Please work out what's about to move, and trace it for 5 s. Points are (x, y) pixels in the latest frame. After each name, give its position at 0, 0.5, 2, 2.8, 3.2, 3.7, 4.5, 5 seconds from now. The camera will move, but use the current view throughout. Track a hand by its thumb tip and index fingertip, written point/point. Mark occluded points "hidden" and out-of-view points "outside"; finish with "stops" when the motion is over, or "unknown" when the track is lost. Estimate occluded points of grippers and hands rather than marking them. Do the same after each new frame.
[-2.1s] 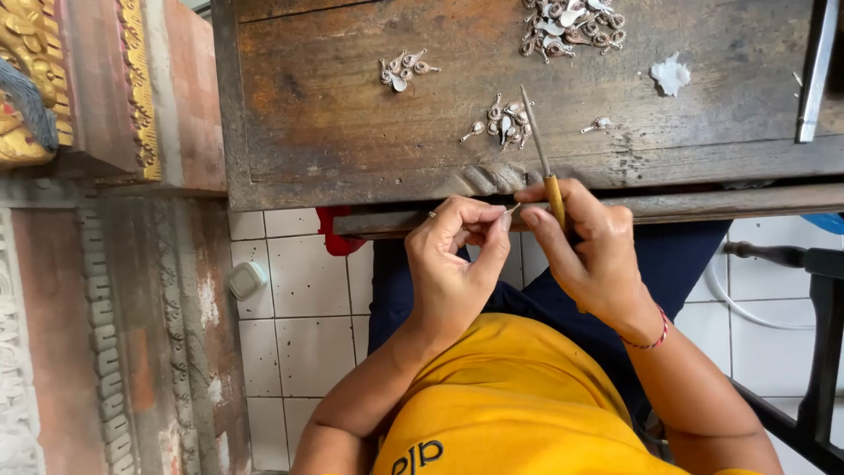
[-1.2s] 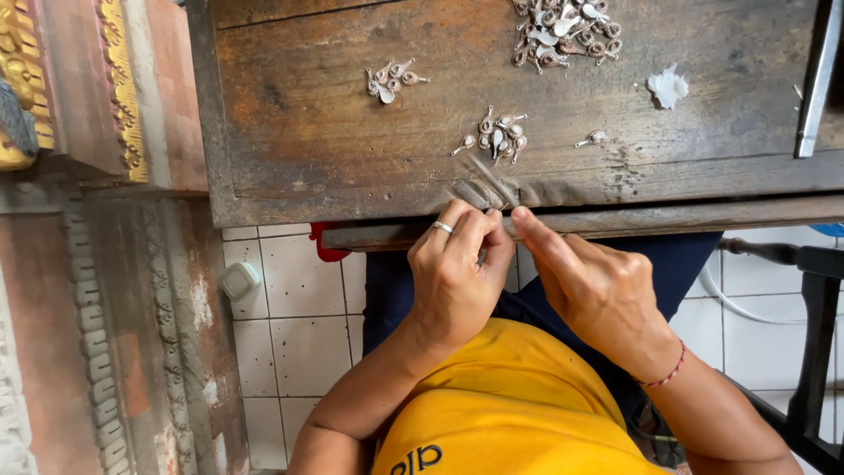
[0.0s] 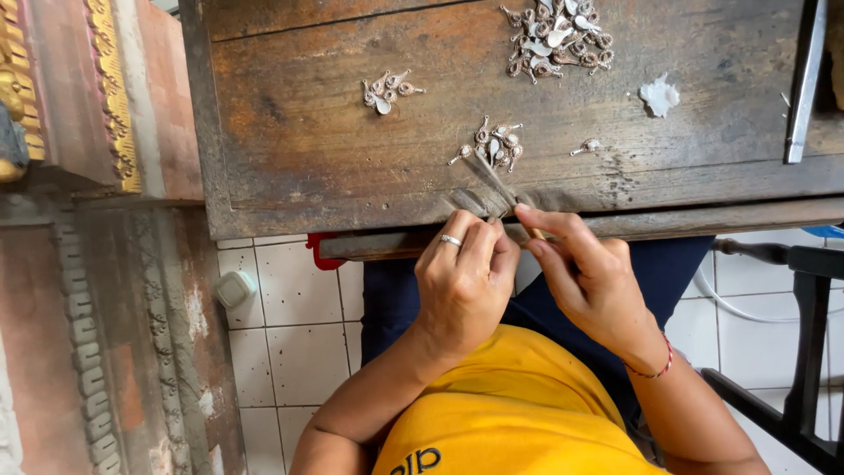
needle file with wooden handle: (517, 211) (536, 243) (533, 220) (542, 259) (540, 212) (570, 231) (603, 266) (602, 270)
small silver jewelry piece: (492, 219) (494, 218) hidden (495, 233) (512, 242) (519, 252) (539, 256) (541, 264)
left hand: (485, 225)/(498, 241) (489, 220)/(493, 249) (490, 226)/(494, 242) (486, 243)/(506, 215) (508, 253)/(517, 237) (498, 258)/(526, 233) (541, 266)/(552, 241) (544, 275)/(548, 257)
right hand: (536, 246)/(523, 212) (541, 273)/(527, 245) (551, 250)/(532, 215) (560, 296)/(554, 264) (553, 246)/(543, 210) (543, 240)/(537, 230) (558, 255)/(561, 255) (557, 259)/(561, 265)

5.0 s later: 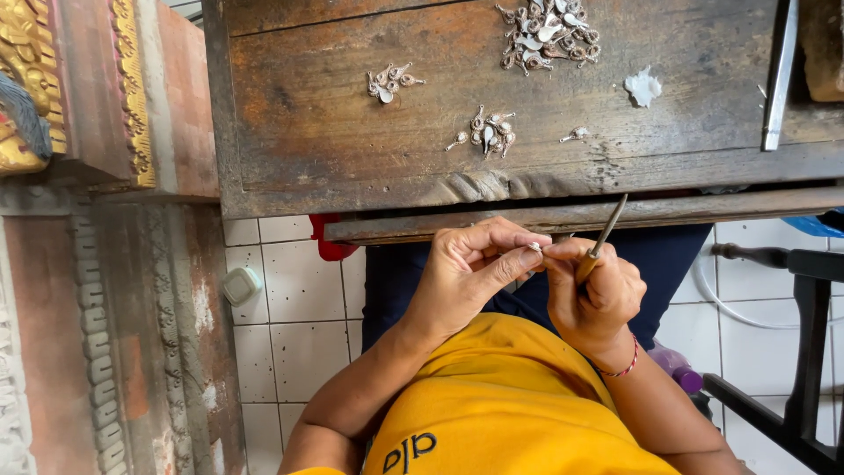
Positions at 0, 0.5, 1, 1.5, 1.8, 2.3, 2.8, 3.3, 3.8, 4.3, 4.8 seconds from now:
needle file with wooden handle: (593, 253) (562, 275) (533, 253) (532, 263) (521, 236) (509, 225) (510, 220) (526, 237) (532, 240) (530, 201) (541, 212)
small silver jewelry piece: (535, 247) (526, 246) (501, 209) (499, 203) hidden hidden hidden (498, 205) (498, 205) (501, 230) (498, 206)
left hand: (537, 255)/(542, 240) (532, 251)/(542, 244) (501, 214)/(506, 224) (496, 208)/(498, 229) (492, 213)/(494, 230) (490, 211)/(481, 240) (491, 212)/(484, 235) (494, 210)/(494, 230) (494, 217)/(488, 233) (493, 245)/(485, 250) (496, 212)/(505, 224)
right hand: (551, 244)/(555, 250) (546, 261)/(548, 255) (539, 285)/(541, 246) (547, 283)/(532, 253) (532, 268)/(521, 235) (522, 253)/(506, 221) (523, 257)/(511, 219) (537, 262)/(523, 233) (539, 271)/(530, 238) (514, 232)/(515, 231) (544, 244)/(550, 206)

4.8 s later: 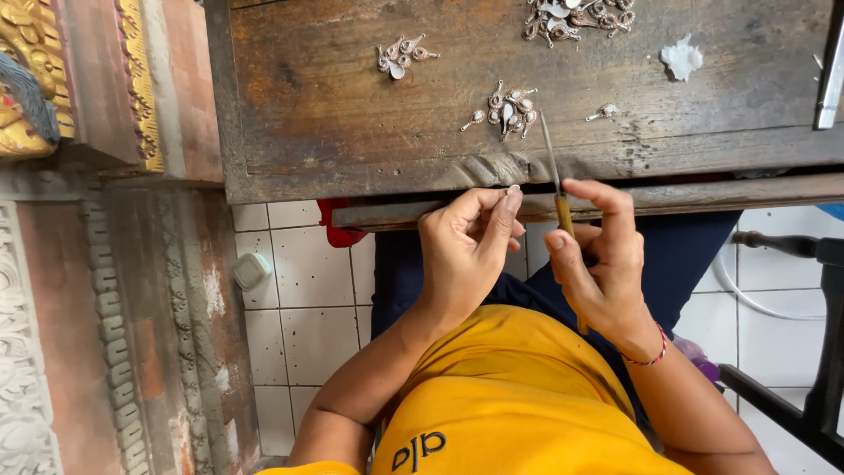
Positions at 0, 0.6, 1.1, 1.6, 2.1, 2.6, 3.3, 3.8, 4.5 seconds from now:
needle file with wooden handle: (561, 195) (542, 234) (544, 225) (560, 237) (552, 239) (554, 240) (548, 179) (544, 200) (525, 225)
small silver jewelry piece: (513, 189) (513, 187) (513, 185) (514, 182) (513, 183) (514, 184) (509, 211) (498, 193) (502, 188)
left hand: (511, 195)/(521, 208) (514, 190)/(515, 211) (510, 190)/(513, 214) (511, 188)/(508, 215) (513, 189)/(516, 224) (509, 189)/(500, 220) (508, 215)/(502, 231) (507, 201)/(511, 214) (499, 195)/(506, 215)
right hand: (563, 230)/(570, 188) (545, 258)/(538, 229) (554, 250)/(543, 222) (577, 258)/(558, 233) (567, 261)/(552, 230) (572, 260)/(551, 233) (530, 206)/(520, 202) (539, 233)/(556, 183) (534, 247)/(527, 219)

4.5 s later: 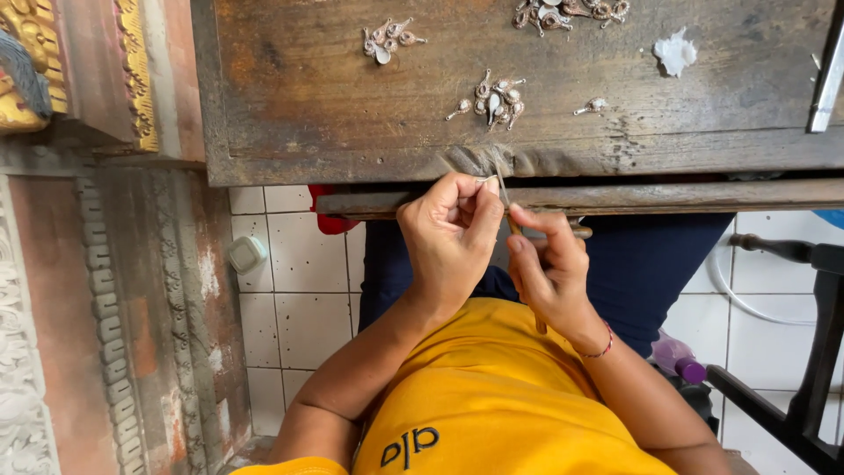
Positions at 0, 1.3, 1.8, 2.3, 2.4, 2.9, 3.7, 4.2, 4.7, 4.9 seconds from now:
needle file with wooden handle: (512, 218) (530, 236) (527, 183) (770, 44) (795, 46) (804, 55) (812, 54) (791, 48) (733, 38) (759, 33)
small silver jewelry piece: (487, 179) (490, 174) (496, 179) (523, 135) (529, 126) (559, 77) stops
left hand: (484, 186)/(490, 207) (485, 180)/(485, 208) (490, 179)/(484, 210) (591, 52)/(595, 58) (605, 58)/(592, 63) outside (515, 64)/outside (513, 4)/outside (569, 66)/(592, 65) (583, 69)/(563, 79)
right hand: (520, 240)/(514, 212) (540, 259)/(530, 227) (533, 215)/(519, 179) (746, 88)/(790, 44) (763, 88)/(815, 43) (773, 95)/(823, 47) (779, 97)/(830, 45) (760, 86)/(808, 43) (728, 84)/(747, 30) (745, 75)/(780, 32)

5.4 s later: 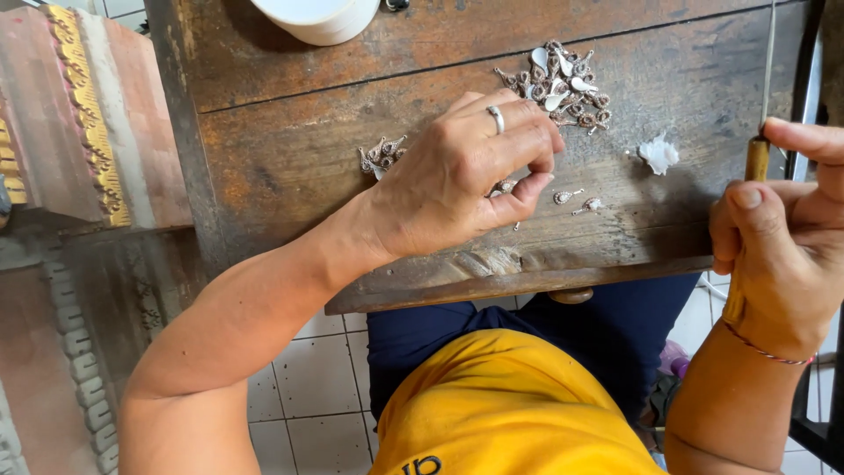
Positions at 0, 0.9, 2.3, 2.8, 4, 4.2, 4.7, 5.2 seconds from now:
needle file with wooden handle: (760, 141) (761, 140) (796, 149) (793, 147) (789, 148) (787, 148) (778, 144) (777, 140)
small silver jewelry piece: (564, 197) (525, 79) (530, 121) (535, 128) hidden hidden hidden hidden
small silver jewelry piece: hidden hidden hidden hidden hidden hidden (525, 143) (518, 126)
left hand: (538, 161)/(532, 174) (516, 89)/(538, 74) (536, 156)/(544, 100) (538, 163)/(546, 118) (521, 224)/(534, 203) (517, 224)/(524, 208) (539, 162)/(527, 142) (533, 147)/(519, 127)
right hand: (749, 179)/(772, 129) (749, 173)/(776, 118) (770, 186)/(743, 239) (776, 185)/(802, 132) (768, 185)/(805, 132) (768, 187)/(802, 138) (759, 180)/(793, 145) (760, 175)/(790, 134)

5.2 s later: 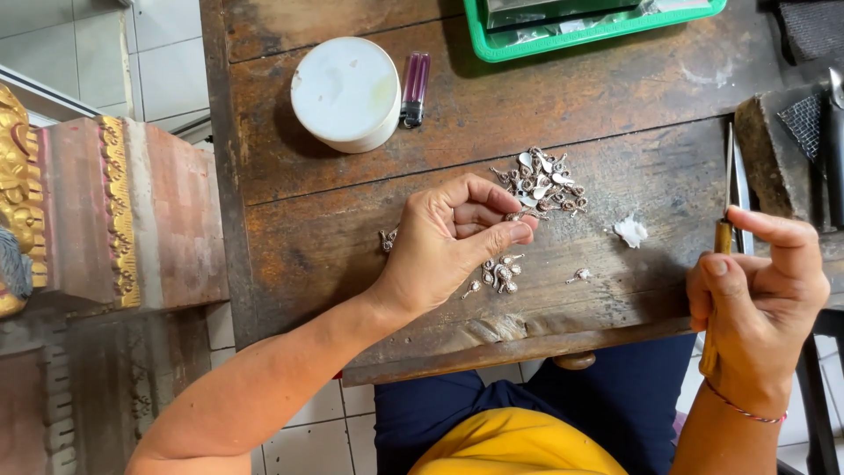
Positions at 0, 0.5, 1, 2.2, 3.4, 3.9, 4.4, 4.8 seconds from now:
needle file with wooden handle: (724, 223) (727, 223) (687, 228) (566, 358) (527, 346) (555, 333) (587, 343) (593, 344)
small silver jewelry piece: (516, 216) (518, 220) (536, 231) (513, 352) (511, 347) (515, 352) (545, 375) (556, 392)
left hand: (529, 232)/(517, 217) (530, 233)/(515, 219) (546, 240)/(527, 238) (513, 357)/(509, 358) (512, 354)/(514, 354) (514, 361)/(509, 370) (544, 391)/(537, 384) (544, 395)/(567, 412)
right hand: (717, 250)/(733, 218) (717, 248)/(738, 223) (681, 261)/(697, 221) (580, 390)/(572, 352) (552, 379)/(532, 351) (560, 364)/(561, 315) (559, 373)/(550, 362) (568, 377)/(564, 378)

